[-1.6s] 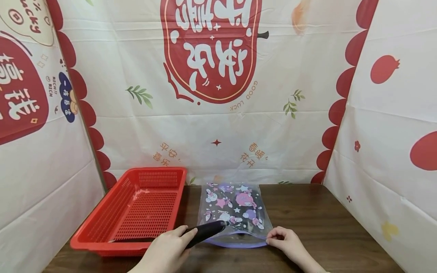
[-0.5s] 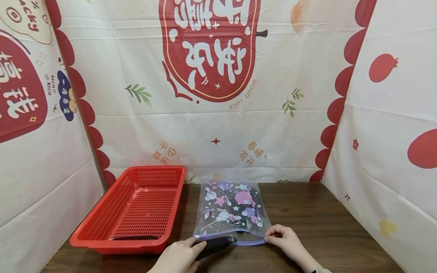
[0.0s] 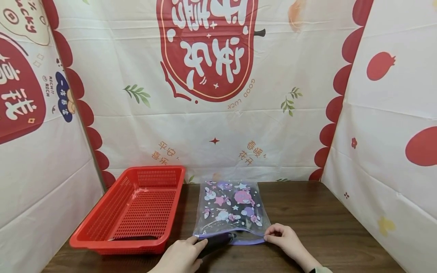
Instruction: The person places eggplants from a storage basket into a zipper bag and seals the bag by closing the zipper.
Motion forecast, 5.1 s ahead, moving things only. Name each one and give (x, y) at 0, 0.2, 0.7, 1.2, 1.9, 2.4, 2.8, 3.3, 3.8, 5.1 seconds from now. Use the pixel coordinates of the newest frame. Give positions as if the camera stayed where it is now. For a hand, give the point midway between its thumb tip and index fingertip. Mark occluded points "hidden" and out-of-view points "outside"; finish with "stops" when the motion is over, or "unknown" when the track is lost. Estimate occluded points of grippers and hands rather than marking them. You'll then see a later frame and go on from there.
dark purple eggplant: (212, 243) (211, 242) (211, 240) (212, 239) (215, 235) (216, 233) (218, 232) (219, 232) stops
left hand: (213, 252) (213, 251) (212, 250) (212, 249) (214, 240) unknown

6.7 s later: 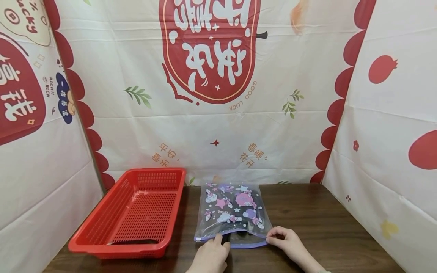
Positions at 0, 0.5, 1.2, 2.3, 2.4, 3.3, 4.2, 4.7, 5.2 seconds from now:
dark purple eggplant: (227, 234) (227, 233) (228, 230) stops
left hand: (232, 257) (234, 251) (235, 242) (240, 237) (241, 237) (244, 250) (232, 268) (204, 253) (176, 228)

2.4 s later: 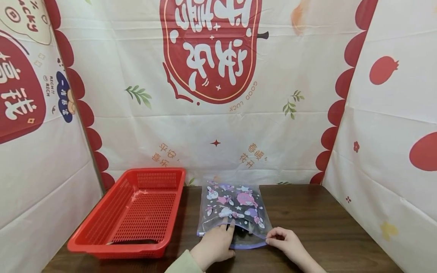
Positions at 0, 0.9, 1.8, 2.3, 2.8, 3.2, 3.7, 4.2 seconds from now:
left hand: (241, 237) (244, 251) (232, 269) (205, 253) (177, 228) (161, 222) (151, 233) (152, 235)

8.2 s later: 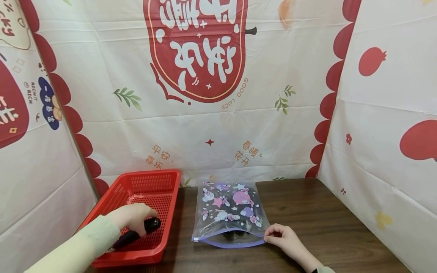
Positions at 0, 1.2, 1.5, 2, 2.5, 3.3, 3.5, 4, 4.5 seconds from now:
dark purple eggplant: (135, 234) (131, 216) (133, 213) (134, 209) (132, 207) (132, 203) (134, 202) (137, 202) (139, 201)
left hand: (158, 229) (148, 212) (146, 208) (145, 207) (144, 208) (142, 203) (143, 203) (144, 204) (147, 205)

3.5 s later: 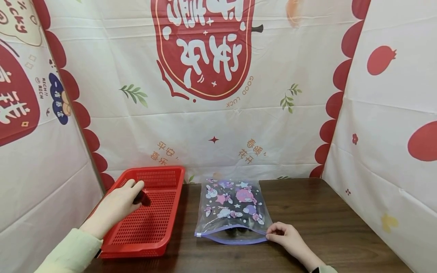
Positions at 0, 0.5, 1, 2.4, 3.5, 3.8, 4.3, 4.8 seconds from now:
dark purple eggplant: (139, 197) (142, 197) (144, 196) (159, 199) (199, 243) (203, 242) (205, 242) (210, 238)
left hand: (148, 198) (148, 199) (152, 200) (162, 205) (203, 245) (208, 243) (216, 251) (220, 247)

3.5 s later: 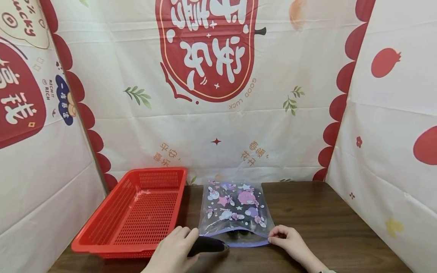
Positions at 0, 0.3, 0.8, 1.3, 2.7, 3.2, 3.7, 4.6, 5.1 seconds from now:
dark purple eggplant: (200, 244) (204, 244) (207, 243) (211, 240) (224, 232) (225, 232) (226, 229) (226, 225) (223, 226)
left hand: (205, 247) (209, 244) (218, 253) (221, 250) (229, 251) (229, 250) (230, 245) (229, 237) (229, 233)

